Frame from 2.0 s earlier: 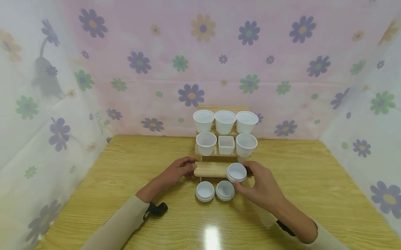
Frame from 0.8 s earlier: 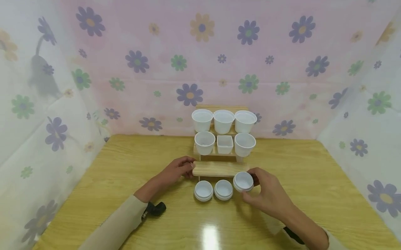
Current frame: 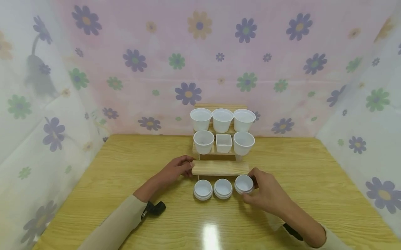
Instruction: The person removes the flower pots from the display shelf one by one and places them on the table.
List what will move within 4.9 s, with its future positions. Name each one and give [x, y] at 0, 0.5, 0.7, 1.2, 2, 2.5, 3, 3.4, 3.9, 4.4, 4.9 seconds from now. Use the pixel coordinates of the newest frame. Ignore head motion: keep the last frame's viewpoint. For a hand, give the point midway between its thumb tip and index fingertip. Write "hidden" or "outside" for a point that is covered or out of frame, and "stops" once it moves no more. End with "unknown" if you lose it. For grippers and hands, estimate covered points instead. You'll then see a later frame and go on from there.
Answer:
right hand: [241, 187] [240, 189] [240, 190] [240, 191] [239, 190] [240, 187] [245, 176] [249, 167] [249, 155] [245, 146] [241, 142]

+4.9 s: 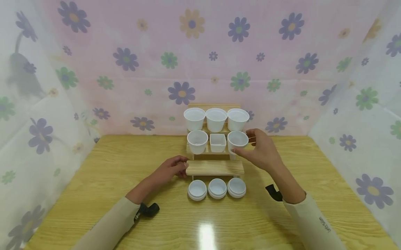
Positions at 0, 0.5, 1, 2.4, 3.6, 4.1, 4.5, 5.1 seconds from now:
tapered round white pot: [237, 142] [238, 141] [238, 142] [241, 144] [247, 149] [250, 153] [253, 158] [257, 168]
right hand: [235, 141] [232, 141] [233, 141] [236, 144] [242, 149] [245, 152] [248, 157] [252, 167]

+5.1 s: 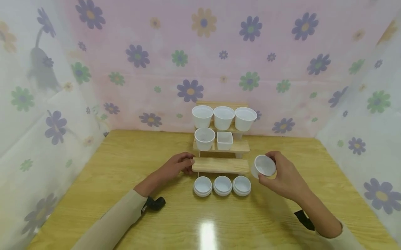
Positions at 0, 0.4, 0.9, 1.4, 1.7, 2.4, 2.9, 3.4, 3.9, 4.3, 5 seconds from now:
tapered round white pot: [263, 167] [263, 174] [263, 181] [263, 183] stops
right hand: [258, 166] [257, 174] [256, 181] [256, 184] [256, 184] [252, 171] [250, 162] [243, 155] [237, 149] [233, 146] [226, 140]

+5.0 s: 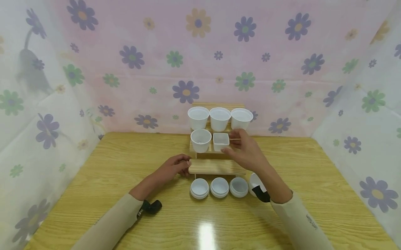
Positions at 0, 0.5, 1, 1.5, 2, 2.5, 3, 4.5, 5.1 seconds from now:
square white pot: [221, 142] [221, 141] [220, 142] [221, 142] [224, 142] [226, 142] [234, 148] [259, 159] [265, 164]
right hand: [222, 141] [220, 141] [220, 141] [221, 141] [223, 141] [225, 142] [234, 148] [254, 159] [261, 164]

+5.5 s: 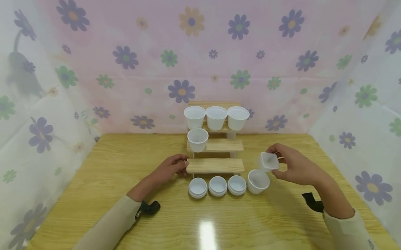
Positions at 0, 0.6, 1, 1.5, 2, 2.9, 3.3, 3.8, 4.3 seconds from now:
square white pot: [268, 162] [277, 166] [280, 170] [279, 177] [278, 179] [276, 181] stops
right hand: [264, 164] [273, 168] [275, 172] [274, 179] [273, 181] [271, 183] [270, 183] [269, 180] [263, 170]

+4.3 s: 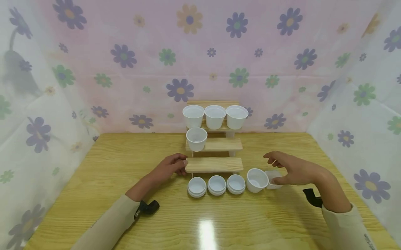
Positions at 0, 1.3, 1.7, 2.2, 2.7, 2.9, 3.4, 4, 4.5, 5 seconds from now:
right hand: [262, 169] [245, 152] [242, 149] [233, 145] [228, 145] [226, 146] [219, 144] [213, 143] [206, 139] [198, 139]

